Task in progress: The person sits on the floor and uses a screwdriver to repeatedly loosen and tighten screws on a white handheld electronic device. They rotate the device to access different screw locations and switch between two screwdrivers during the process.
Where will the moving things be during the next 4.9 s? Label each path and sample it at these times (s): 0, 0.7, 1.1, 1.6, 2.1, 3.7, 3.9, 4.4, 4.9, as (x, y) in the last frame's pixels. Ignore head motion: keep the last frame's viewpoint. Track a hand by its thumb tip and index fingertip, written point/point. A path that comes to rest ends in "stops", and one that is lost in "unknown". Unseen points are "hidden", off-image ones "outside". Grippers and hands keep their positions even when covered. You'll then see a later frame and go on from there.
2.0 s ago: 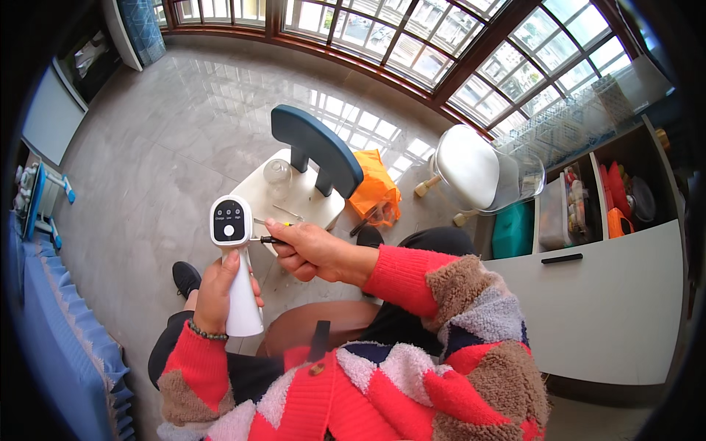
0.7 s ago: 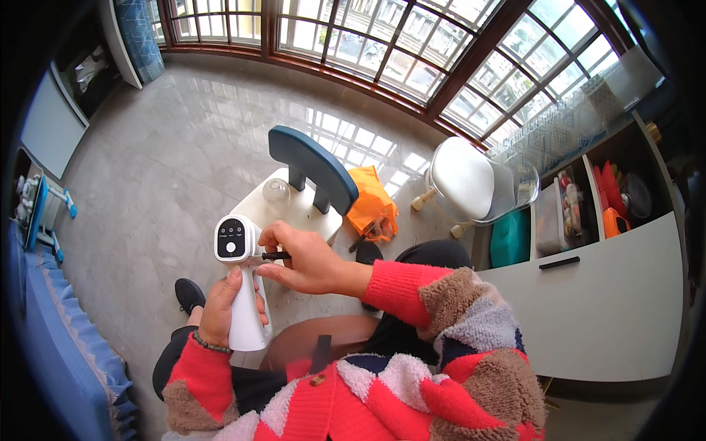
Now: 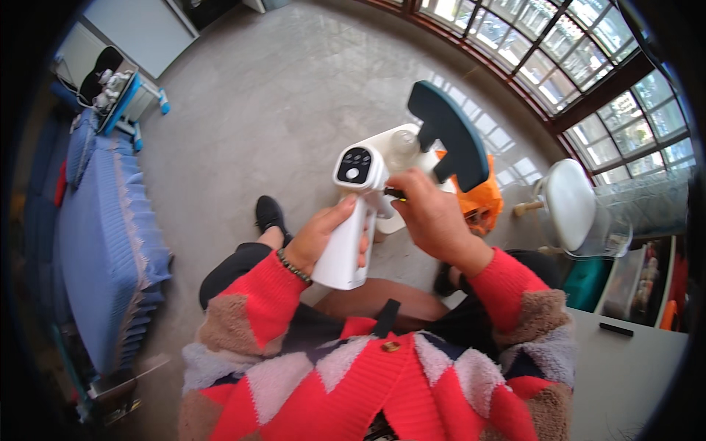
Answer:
white handheld spray gun: (355, 203) (356, 203) (352, 201) (355, 202) (353, 201) (311, 190) (299, 183) (289, 183) (293, 181)
small black screwdriver: (392, 193) (400, 195) (394, 191) (394, 194) (395, 188) (364, 216) (392, 190) (421, 177) (424, 188)
left hand: (345, 198)/(367, 223) (343, 196)/(368, 226) (340, 194)/(361, 223) (340, 196)/(364, 224) (338, 194)/(364, 223) (290, 163)/(311, 167) (275, 157)/(296, 157) (266, 155)/(281, 156) (267, 157)/(284, 156)
right hand: (394, 209)/(396, 186) (397, 188)/(406, 213) (392, 186)/(398, 205) (391, 188)/(403, 211) (386, 184)/(395, 200) (363, 231)/(373, 229) (392, 197)/(394, 203) (420, 183)/(425, 183) (404, 205)/(404, 202)

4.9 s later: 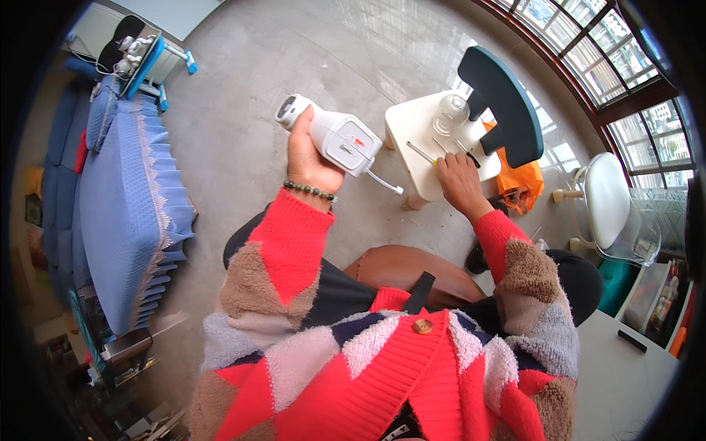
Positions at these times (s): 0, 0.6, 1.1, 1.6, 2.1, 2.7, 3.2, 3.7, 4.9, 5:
white handheld spray gun: (333, 135) (330, 132) (330, 135) (331, 132) (332, 125) (351, 124) (369, 127) (374, 113) (365, 112) (364, 112)
yellow-handled screwdriver: (435, 162) (426, 199) (396, 217) (415, 218) (411, 237) (510, 177) (505, 164) (475, 195) (475, 230) (468, 228)
left hand: (306, 107)/(324, 108) (301, 108)/(324, 107) (303, 108)/(328, 106) (308, 106)/(329, 106) (314, 103)/(339, 102) (356, 116)/(367, 117) (380, 125)/(390, 128) (360, 136)/(379, 123) (357, 159)/(386, 129) (353, 151)/(384, 128)
right hand: (446, 172)/(446, 169) (419, 204)/(417, 180) (391, 213)/(385, 197) (396, 214)/(396, 196) (413, 193)/(390, 198) (404, 183)/(414, 147) (417, 192)/(420, 155) (407, 210)/(421, 162) (408, 224)/(418, 176) (402, 224)/(411, 177)

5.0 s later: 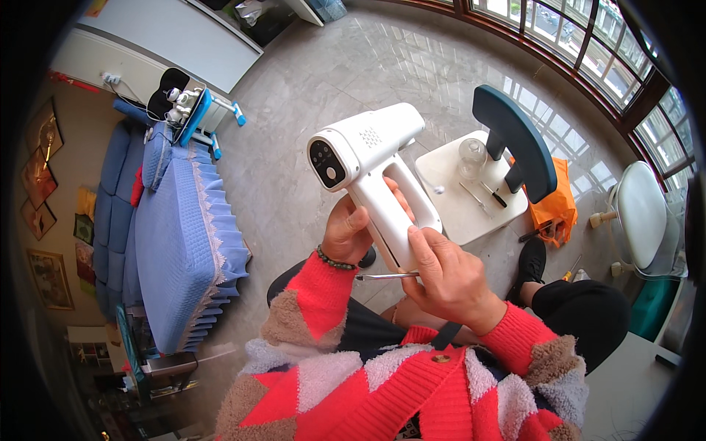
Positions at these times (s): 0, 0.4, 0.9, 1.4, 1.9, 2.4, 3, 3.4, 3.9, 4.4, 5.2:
white handheld spray gun: (373, 176) (371, 171) (364, 162) (372, 177) (377, 179) (386, 186) (404, 202) (409, 209) (415, 219) (448, 239) (413, 313)
small black screwdriver: (495, 196) (495, 196) (495, 196) (495, 196) (496, 191) (421, 208) (424, 215) (423, 230) (436, 232) (449, 302) (446, 357)
yellow-handled screwdriver: (406, 276) (431, 259) (461, 212) (449, 197) (455, 206) stops
left hand: (361, 212)/(395, 186) (347, 207)/(383, 188) (370, 200)/(377, 183) (351, 185)/(382, 186) (332, 179)/(383, 186) (339, 184)/(397, 199) (376, 206)/(414, 218) (389, 214)/(420, 225) (399, 220)/(428, 235) (430, 284)/(441, 251) (404, 328)/(426, 325)
right hand: (415, 270)/(416, 229) (418, 262)/(428, 227) (468, 221)/(467, 221) (457, 203)/(457, 202) (503, 197)/(506, 194) (446, 214)/(447, 208) (445, 211)/(445, 222) (442, 215)/(446, 243) (454, 235)/(469, 238) (469, 277)/(464, 303) (453, 324)/(442, 343)

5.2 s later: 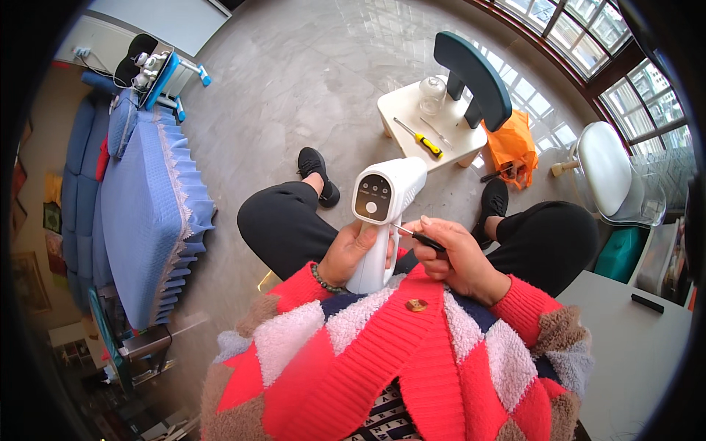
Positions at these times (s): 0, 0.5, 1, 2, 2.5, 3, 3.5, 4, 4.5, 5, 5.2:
white handheld spray gun: (382, 215) (379, 213) (340, 203) (331, 206) (331, 207) (339, 204) (341, 207) (339, 208) (341, 214) (349, 210) (350, 211)
small black screwdriver: (420, 237) (414, 235) (403, 241) (419, 218) (422, 219) (401, 212) (358, 221) (353, 225) (359, 231) (358, 237) (365, 236)
left hand: (373, 227)/(395, 231) (344, 223)/(384, 233) (288, 219)/(334, 226) (292, 215)/(329, 225) (292, 215)/(329, 225) (300, 215)/(340, 225) (307, 223)/(347, 226) (310, 231)/(347, 221) (325, 241)/(348, 231) (329, 247)/(348, 223) (326, 247)/(351, 223)
right hand: (422, 223)/(413, 243) (416, 239)/(417, 246) (412, 249)/(411, 244) (425, 223)/(422, 221) (429, 225)/(425, 222) (410, 221)/(404, 214) (368, 230)/(374, 230) (362, 231)/(368, 241) (363, 232)/(364, 254) (356, 234)/(359, 255) (356, 245)/(364, 253)

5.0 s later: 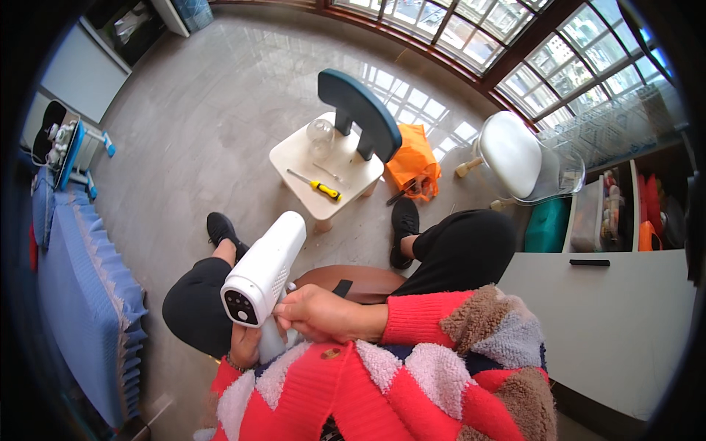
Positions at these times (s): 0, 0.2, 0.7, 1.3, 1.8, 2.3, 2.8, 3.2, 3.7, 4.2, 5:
white handheld spray gun: (263, 284) (264, 286) (267, 277) (277, 281) (271, 282) (283, 288) (270, 282) stops
small black screwdriver: (278, 312) (284, 309) (297, 302) (295, 296) (293, 292) (300, 287) (297, 285) (299, 292) (297, 293) (290, 286) (302, 288)
left hand: (255, 326)/(266, 295) (252, 328)/(268, 295) (259, 310)/(277, 300) (267, 298)/(288, 300) (256, 297)/(286, 297) (269, 301)/(295, 305) (255, 295)/(285, 297) (259, 301)/(290, 301) (256, 302)/(287, 301) (258, 296)/(288, 299) (259, 296)/(289, 297)
right hand: (275, 308)/(284, 327) (278, 319)/(289, 323) (287, 297)/(300, 310) (293, 292)/(300, 287) (295, 279)/(312, 305) (315, 295)/(325, 286) (305, 270)/(325, 301) (303, 295)/(324, 294) (299, 285)/(312, 305) (297, 284)/(302, 291) (295, 274)/(308, 294)

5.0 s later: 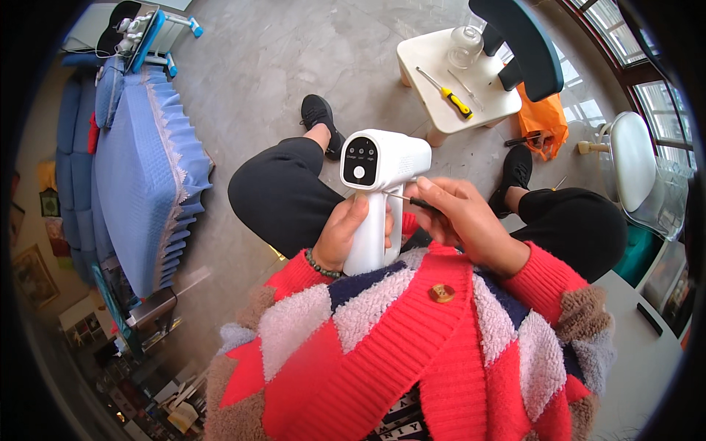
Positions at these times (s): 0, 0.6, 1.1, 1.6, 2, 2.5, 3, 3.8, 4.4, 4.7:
white handheld spray gun: (377, 185) (386, 191) (383, 191) (379, 181) (360, 176) (341, 178) stops
small black screwdriver: (414, 201) (414, 206) (414, 211) (403, 204) (394, 198) (401, 191) (406, 188) (354, 186) (345, 183) (345, 182)
left hand: (356, 194)/(389, 206) (364, 200)/(394, 214) (363, 203)/(395, 213) (349, 184)/(389, 203) (301, 188)/(354, 200) (290, 194)/(338, 204) (291, 188)/(340, 200) (287, 197)/(338, 204) (291, 199)/(340, 195) (294, 201)/(341, 191)
right hand: (413, 182)/(417, 210) (424, 220)/(437, 216) (419, 204)/(418, 233) (429, 194)/(425, 181) (405, 203)/(408, 196) (417, 203)/(411, 191) (424, 197)/(414, 184) (367, 197)/(382, 198) (360, 200)/(370, 198) (353, 190)/(367, 197)

